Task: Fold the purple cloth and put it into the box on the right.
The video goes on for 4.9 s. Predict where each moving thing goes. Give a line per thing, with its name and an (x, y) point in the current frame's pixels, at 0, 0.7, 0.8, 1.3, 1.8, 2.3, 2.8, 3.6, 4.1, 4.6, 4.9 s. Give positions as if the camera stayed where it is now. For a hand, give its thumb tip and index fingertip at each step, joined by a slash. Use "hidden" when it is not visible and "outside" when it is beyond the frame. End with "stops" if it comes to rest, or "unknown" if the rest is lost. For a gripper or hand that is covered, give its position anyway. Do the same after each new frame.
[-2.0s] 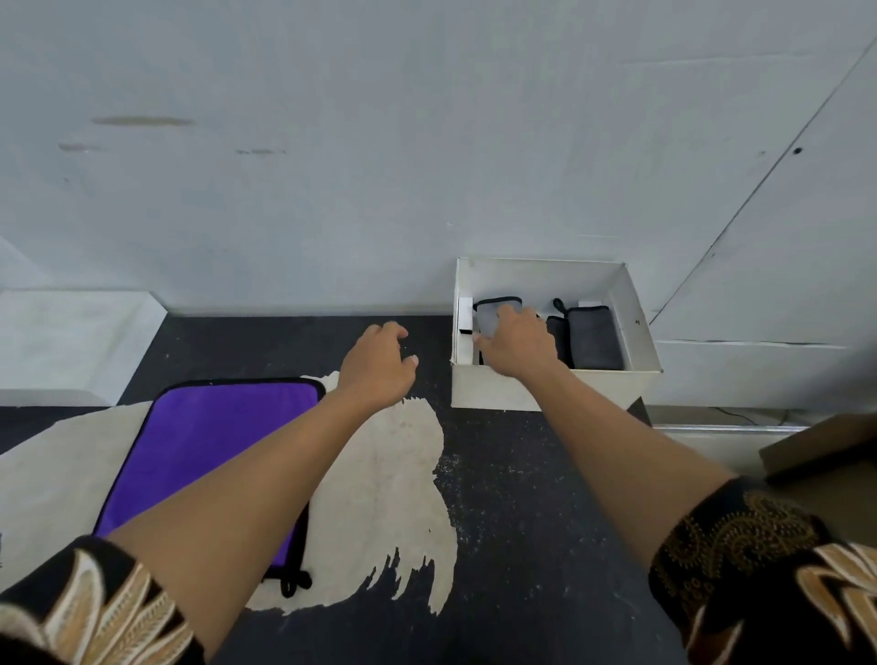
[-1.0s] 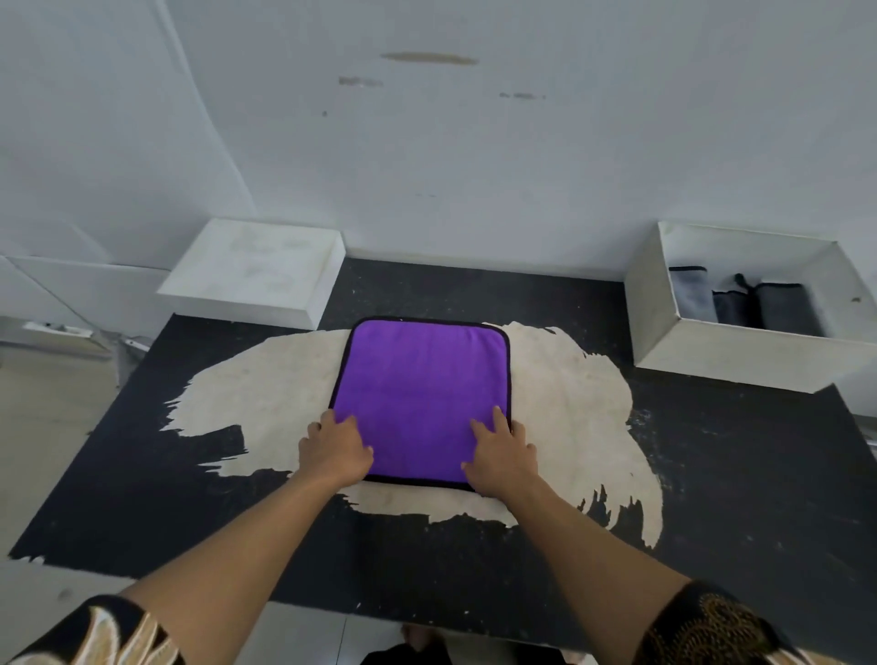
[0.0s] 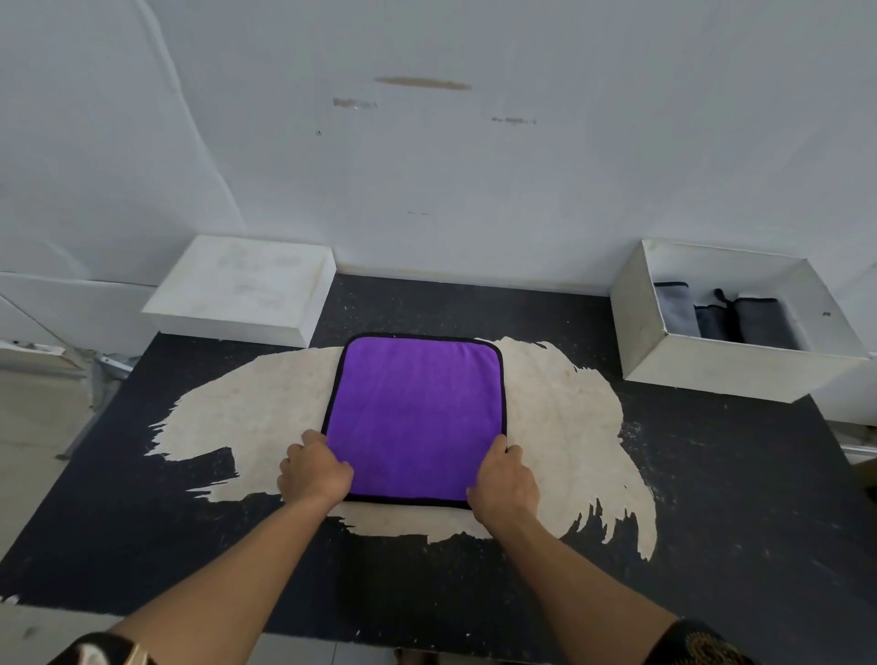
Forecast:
purple cloth with gray back: (418, 413) (418, 414) (418, 413) (419, 397) (420, 405) (436, 350) (491, 308) (603, 456) (625, 477) (637, 489) (637, 485)
left hand: (345, 464)/(323, 441) (328, 455)/(331, 442) (329, 450)/(344, 443) (335, 411)/(346, 407) (336, 413)/(350, 399) (347, 342)/(367, 334) (410, 294)/(422, 277) (521, 457)/(524, 433) (555, 494)/(528, 465) (571, 527)/(538, 475) (613, 522)/(603, 455)
right hand: (475, 482)/(494, 444) (492, 459)/(504, 448) (486, 454)/(500, 445) (491, 417)/(495, 423) (488, 424)/(483, 422) (523, 325)/(519, 329) (582, 294)/(578, 296) (717, 474)/(707, 476) (733, 512)/(736, 518) (764, 544)/(772, 545) (671, 480)/(680, 434)

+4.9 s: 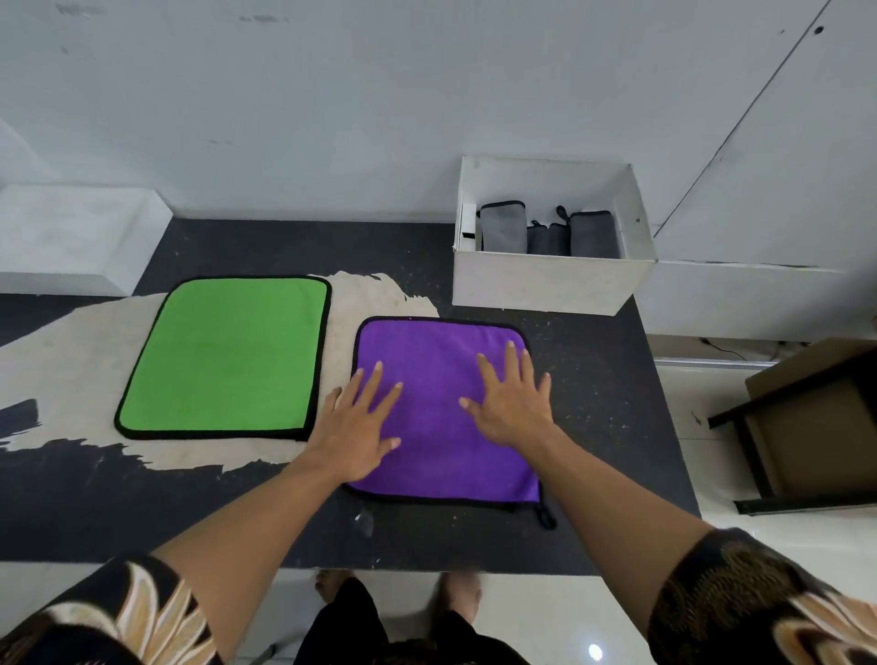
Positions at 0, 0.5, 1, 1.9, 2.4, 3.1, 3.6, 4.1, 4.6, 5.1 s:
purple cloth with gray back: (441, 407) (441, 407) (441, 407) (436, 412) (437, 419) (438, 385) (440, 373) stops
left hand: (403, 438)/(400, 377) (420, 400)/(410, 348) (402, 481)/(406, 432) (339, 505)/(357, 493) (342, 499)/(353, 499) (350, 356)/(351, 358) (358, 341)/(355, 347) (373, 355)/(350, 357) (351, 396)/(329, 354) (417, 385)/(398, 348)
right hand: (459, 394)/(482, 351) (427, 372)/(447, 333) (443, 470)/(456, 410) (511, 486)/(506, 478) (519, 482)/(518, 475) (521, 349)/(528, 354) (522, 343)/(527, 348) (513, 347)/(531, 344) (522, 389)/(533, 360) (462, 381)/(484, 347)

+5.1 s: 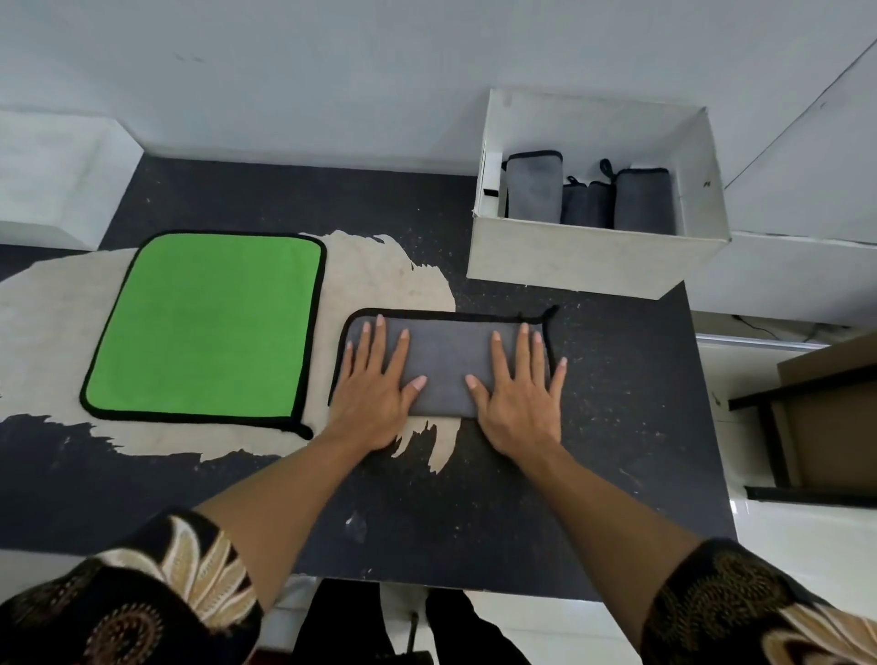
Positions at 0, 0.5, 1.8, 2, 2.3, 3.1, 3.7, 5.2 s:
purple cloth with gray back: (443, 365) (443, 365) (477, 391) (439, 379) (424, 370) (412, 373) (412, 377) (442, 389)
left hand: (420, 375)/(400, 328) (395, 399)/(382, 349) (534, 347)/(529, 352) (470, 326)/(465, 333) (381, 342)/(379, 344) (379, 378)/(363, 360) (406, 390)/(386, 340) (498, 384)/(467, 334)
right hand: (472, 373)/(500, 332) (522, 382)/(572, 363) (533, 393)/(545, 396) (469, 390)/(476, 379) (390, 399)/(389, 379) (408, 392)/(414, 356) (412, 385)/(441, 338) (477, 416)/(486, 415)

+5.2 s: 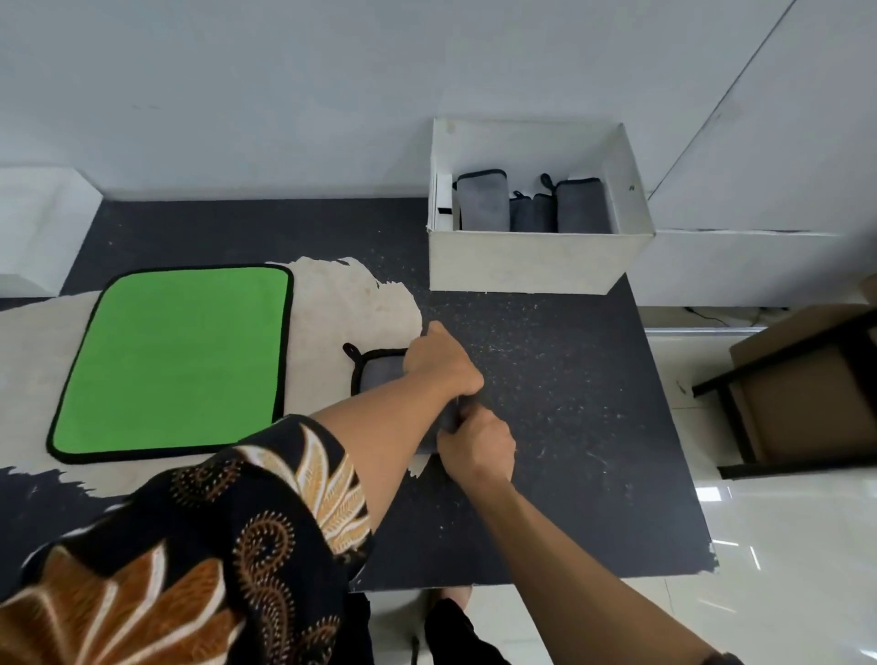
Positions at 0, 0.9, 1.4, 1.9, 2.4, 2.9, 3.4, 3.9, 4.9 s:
purple cloth with gray back: (415, 396) (378, 394) (374, 400) (372, 401) (368, 401) (368, 401) (371, 411) (377, 353) (493, 168)
left hand: (468, 385)/(435, 342) (371, 357)/(359, 362) (362, 362)/(349, 367) (349, 378)/(329, 348) (356, 464)/(355, 436) (361, 457)/(355, 443) (365, 397)/(363, 405) (369, 330)/(376, 334) (437, 187)/(421, 171)
right hand: (450, 417)/(459, 416) (372, 457)/(373, 444) (374, 463)/(359, 456) (384, 420)/(382, 396) (343, 411)/(344, 365) (341, 388)/(360, 340) (378, 397)/(390, 403) (373, 339)/(382, 343) (499, 159)/(512, 131)

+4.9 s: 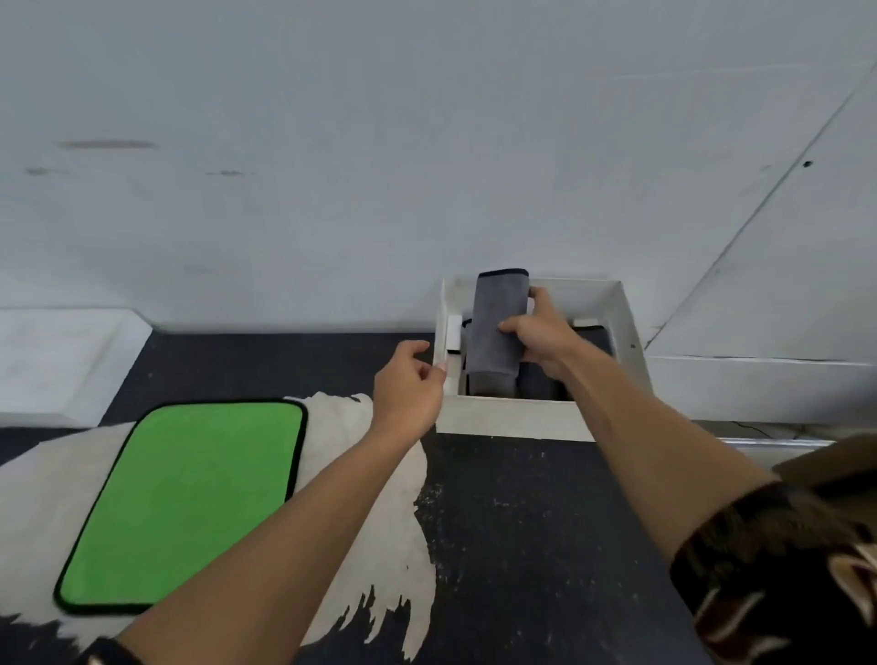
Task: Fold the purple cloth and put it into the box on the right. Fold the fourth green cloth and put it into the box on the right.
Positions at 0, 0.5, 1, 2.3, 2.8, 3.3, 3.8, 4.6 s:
purple cloth with gray back: (496, 330) (464, 356) stops
green cloth with gray back: (188, 498) (188, 498) (188, 498) (188, 498) (196, 498) (190, 501) (183, 473) (186, 463)
left hand: (439, 360)/(426, 341) (416, 374)/(402, 361) (412, 379)/(398, 363) (222, 462)/(200, 435) (95, 531)/(87, 529) (80, 538)/(71, 525) (52, 500)/(76, 484) (89, 457)/(100, 450)
right hand: (501, 324)/(514, 296) (482, 359)/(483, 359) (487, 339)/(498, 332) (292, 466)/(316, 434) (266, 517)/(279, 505) (263, 535)/(277, 532) (276, 492)/(283, 487) (263, 459)/(263, 460)

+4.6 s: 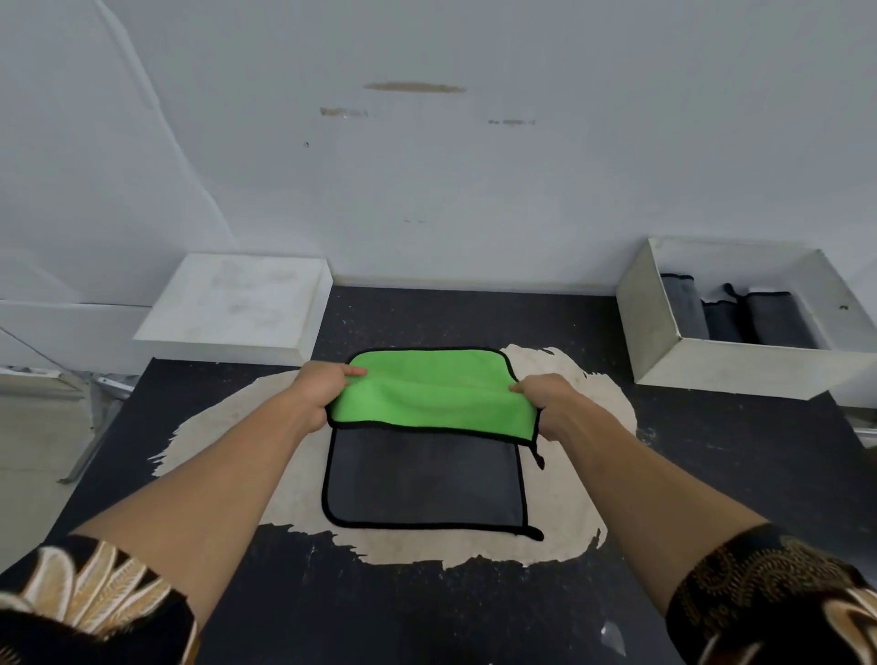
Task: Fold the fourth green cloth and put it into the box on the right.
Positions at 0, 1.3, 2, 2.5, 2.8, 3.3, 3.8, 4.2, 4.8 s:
green cloth with gray back: (433, 394) (619, 463) (651, 512) (642, 505) (642, 505) (642, 505) (642, 505) (642, 500) (630, 478)
left hand: (351, 382)/(365, 375) (544, 497)/(544, 465) (555, 531)/(545, 513) (618, 499)/(576, 447) (615, 481)/(582, 426) (638, 621)/(615, 559) (574, 631)/(603, 583) (551, 602)/(568, 573) (560, 473)/(556, 477)
right hand: (509, 393)/(509, 393) (725, 494)/(721, 498) (750, 516)/(765, 488) (662, 510)/(701, 455) (652, 481)/(667, 433) (694, 617)/(687, 561) (743, 640)/(717, 609) (783, 605)/(758, 594) (734, 484)/(734, 486)

